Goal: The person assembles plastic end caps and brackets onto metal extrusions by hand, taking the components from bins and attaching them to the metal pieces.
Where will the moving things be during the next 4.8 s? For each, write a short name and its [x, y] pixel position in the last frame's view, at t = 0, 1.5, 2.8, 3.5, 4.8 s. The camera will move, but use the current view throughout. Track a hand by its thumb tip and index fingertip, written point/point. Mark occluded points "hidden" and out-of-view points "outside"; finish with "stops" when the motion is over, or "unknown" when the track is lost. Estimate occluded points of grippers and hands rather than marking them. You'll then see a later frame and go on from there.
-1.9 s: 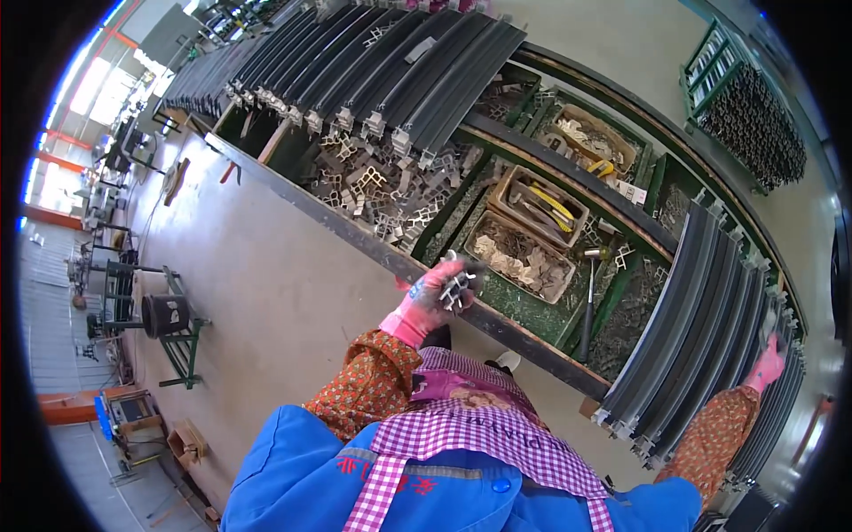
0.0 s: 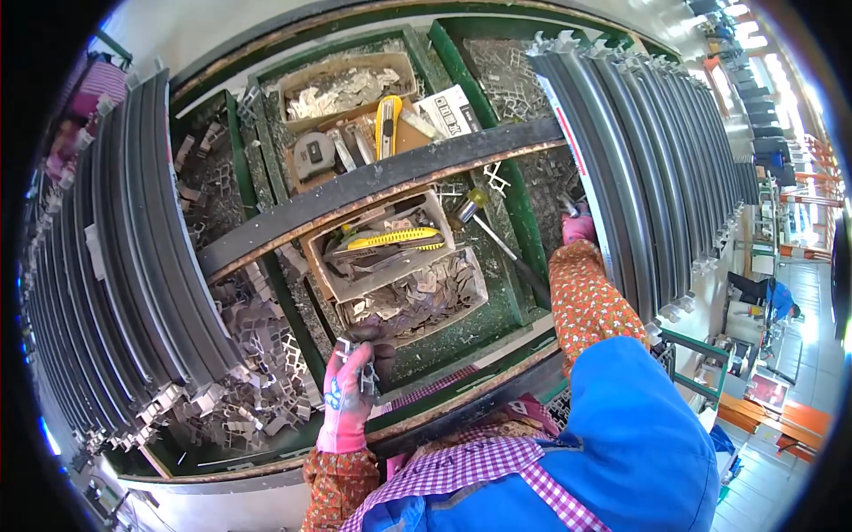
first bunch of metal corner brackets: [362, 370] [411, 343] [434, 321] [117, 350] [127, 335]
left hand: [365, 347]/[371, 332] [372, 348]/[399, 309] [424, 323]/[412, 296] [91, 334]/[105, 316] [299, 447]/[289, 433]
right hand: [564, 210]/[575, 205] [538, 230]/[555, 217] [460, 339]/[462, 266] [157, 357]/[103, 312] [515, 184]/[540, 166]

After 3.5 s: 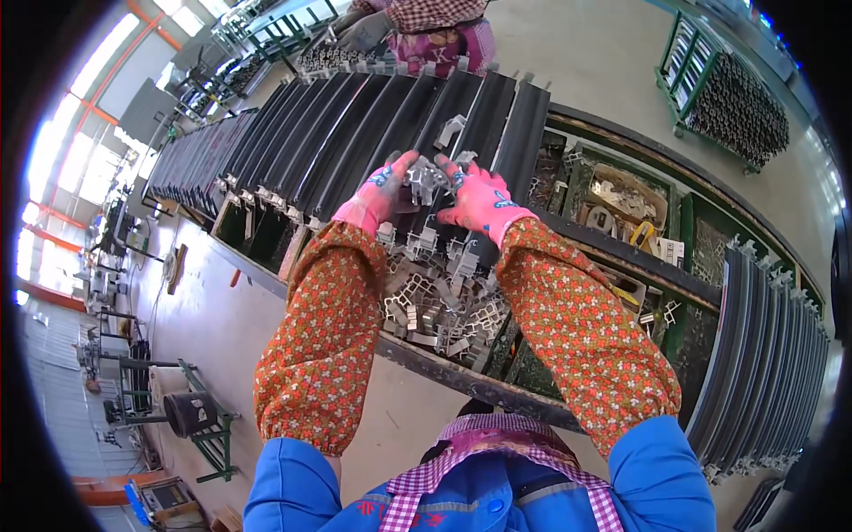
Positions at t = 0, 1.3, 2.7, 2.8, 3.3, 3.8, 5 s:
first bunch of metal corner brackets: [425, 181] [443, 179] stops
second bunch of metal corner brackets: hidden hidden [695, 342] [695, 342] [688, 336] [686, 358] [515, 349]
left hand: [415, 154]/[420, 161] [444, 355]/[450, 340] [449, 352]/[460, 343] [449, 351]/[459, 342] [447, 353]/[456, 344] [464, 347]/[471, 329] [484, 354]/[505, 327]
right hand: [449, 214]/[446, 158] [676, 334]/[697, 334] [675, 354]/[696, 359] [676, 344]/[697, 350] [673, 336]/[688, 347] [685, 356]/[682, 359] [648, 352]/[655, 348]

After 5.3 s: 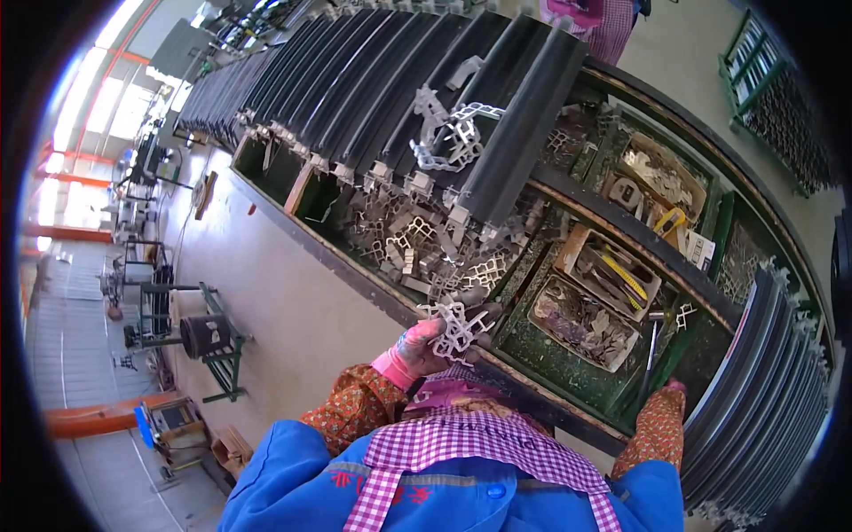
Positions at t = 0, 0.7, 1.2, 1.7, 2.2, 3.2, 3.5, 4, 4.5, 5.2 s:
second bunch of metal corner brackets: [457, 329] [317, 268] [334, 240] [355, 219] [344, 200] [505, 144] [490, 138] [365, 139] [403, 142] [341, 127]
handful of metal corner brackets: hidden [654, 345] [408, 260] hidden hidden hidden hidden hidden hidden hidden
metal corner bracket: hidden hidden hidden [392, 234] [459, 277] [497, 248] [509, 235] [455, 220] [487, 227] [491, 223]
left hand: [438, 321]/[480, 294] [340, 273]/[379, 256] [375, 222]/[403, 225] [392, 231]/[400, 229] [366, 210]/[385, 184] [526, 153]/[534, 138] [512, 146]/[521, 134] [431, 170]/[459, 165] [427, 164]/[449, 150] [393, 139]/[438, 137]
right hand: [643, 371]/[650, 369] [671, 363]/[669, 349] [406, 258]/[431, 244] [405, 249]/[421, 241] [462, 280]/[473, 284] [494, 254]/[505, 252] [501, 235]/[527, 235] [457, 236]/[471, 231] [460, 225]/[465, 237] [417, 187]/[444, 173]

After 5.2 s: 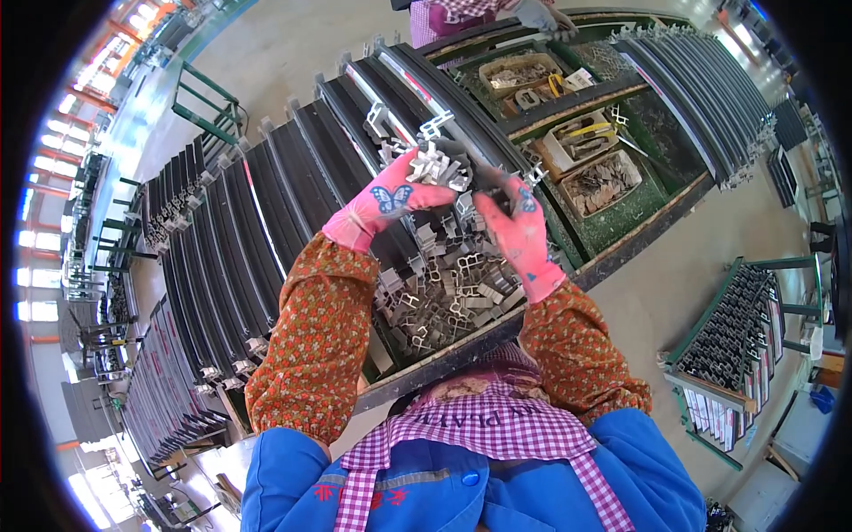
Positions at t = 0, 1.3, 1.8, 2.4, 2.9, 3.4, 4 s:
second bunch of metal corner brackets: [437, 168] [404, 184] [393, 178] [348, 250] [358, 256] [391, 285] [391, 224]
metal corner bracket: hidden hidden hidden [391, 242] [399, 262] [424, 302] [450, 267]
left hand: [437, 178]/[453, 154] [411, 207]/[402, 173] [412, 197]/[410, 172] [362, 241]/[371, 219] [386, 260]/[382, 242] [416, 296]/[424, 282] [382, 218]/[381, 207]
right hand: [479, 201]/[483, 173] [472, 249]/[485, 248] [457, 220]/[472, 210] [415, 250]/[416, 248] [428, 272]/[426, 264] [438, 293]/[430, 279] [453, 267]/[458, 267]

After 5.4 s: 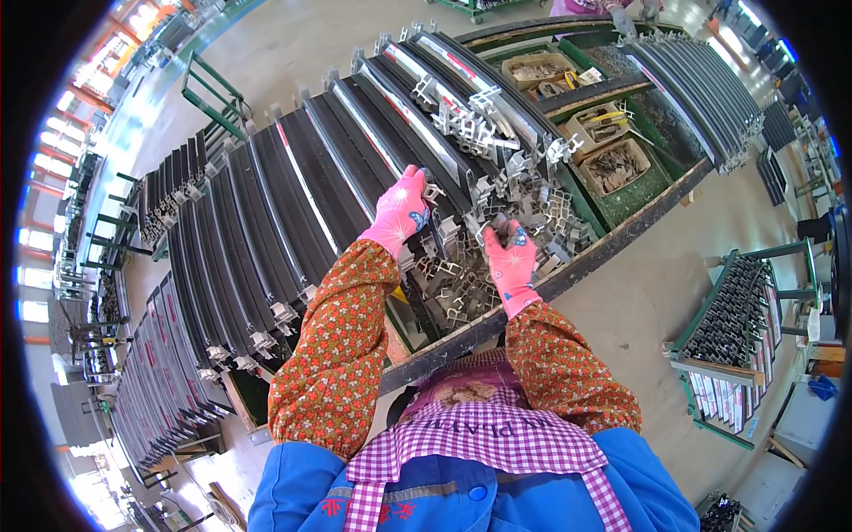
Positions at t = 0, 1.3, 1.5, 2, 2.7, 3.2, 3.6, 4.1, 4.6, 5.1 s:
second bunch of metal corner brackets: [431, 193] [407, 228] [406, 238] [397, 223] [376, 207] [377, 210] hidden hidden hidden hidden
metal corner bracket: hidden [433, 241] [460, 230] [449, 241] [447, 250] [443, 253] hidden hidden hidden hidden
metal corner bracket: hidden hidden hidden hidden hidden hidden [396, 211] [414, 275] [416, 274] hidden
left hand: [413, 179]/[407, 168] [420, 217]/[434, 226] [432, 225]/[441, 229] [422, 226]/[424, 222] [369, 217]/[376, 207] [374, 220]/[378, 207] [424, 188]/[427, 190] [322, 236]/[325, 227] [343, 232]/[342, 216] [343, 229]/[347, 216]
right hand: [479, 231]/[485, 231] [446, 244]/[444, 228] [485, 212]/[479, 212] [472, 237]/[467, 239] [443, 261]/[457, 265] [435, 267]/[442, 244] [433, 270]/[440, 227] [430, 280]/[435, 285] [408, 284]/[422, 286] [385, 279]/[395, 247]

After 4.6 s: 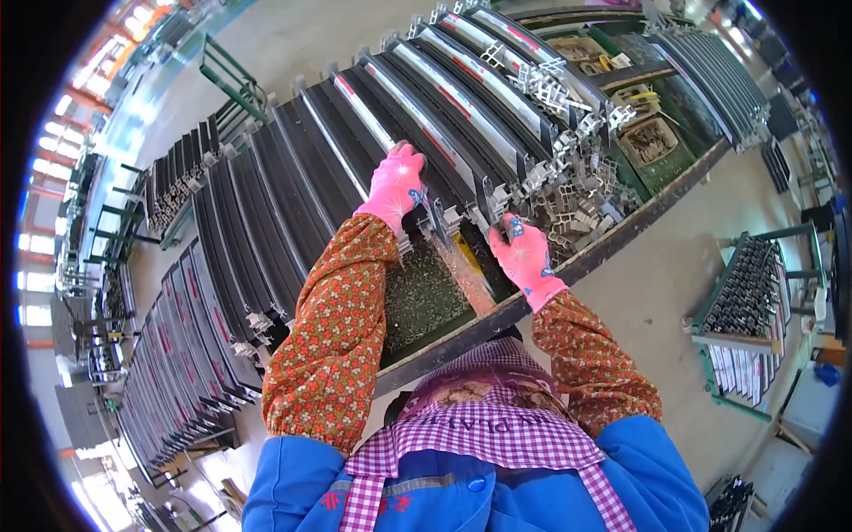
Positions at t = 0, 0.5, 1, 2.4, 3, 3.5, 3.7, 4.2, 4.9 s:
metal corner bracket: hidden hidden hidden [412, 200] [412, 200] [396, 242] [423, 242] [410, 242] hidden
metal corner bracket: hidden hidden hidden [384, 180] [380, 171] [344, 201] [356, 205] [359, 202] [363, 249]
left hand: [420, 180]/[419, 165] [420, 177]/[425, 165] [521, 98]/[501, 67] [377, 168]/[379, 168] [365, 159]/[370, 161] [330, 190]/[334, 186] [348, 194]/[352, 186] [350, 192]/[353, 186] [354, 239]/[367, 212]
right hand: [495, 230]/[506, 233] [479, 220]/[497, 184] [576, 122]/[578, 103] [445, 247]/[452, 242] [433, 201]/[429, 177] [408, 252]/[416, 252] [413, 260]/[421, 263] [407, 254]/[410, 246] [378, 252]/[388, 251]

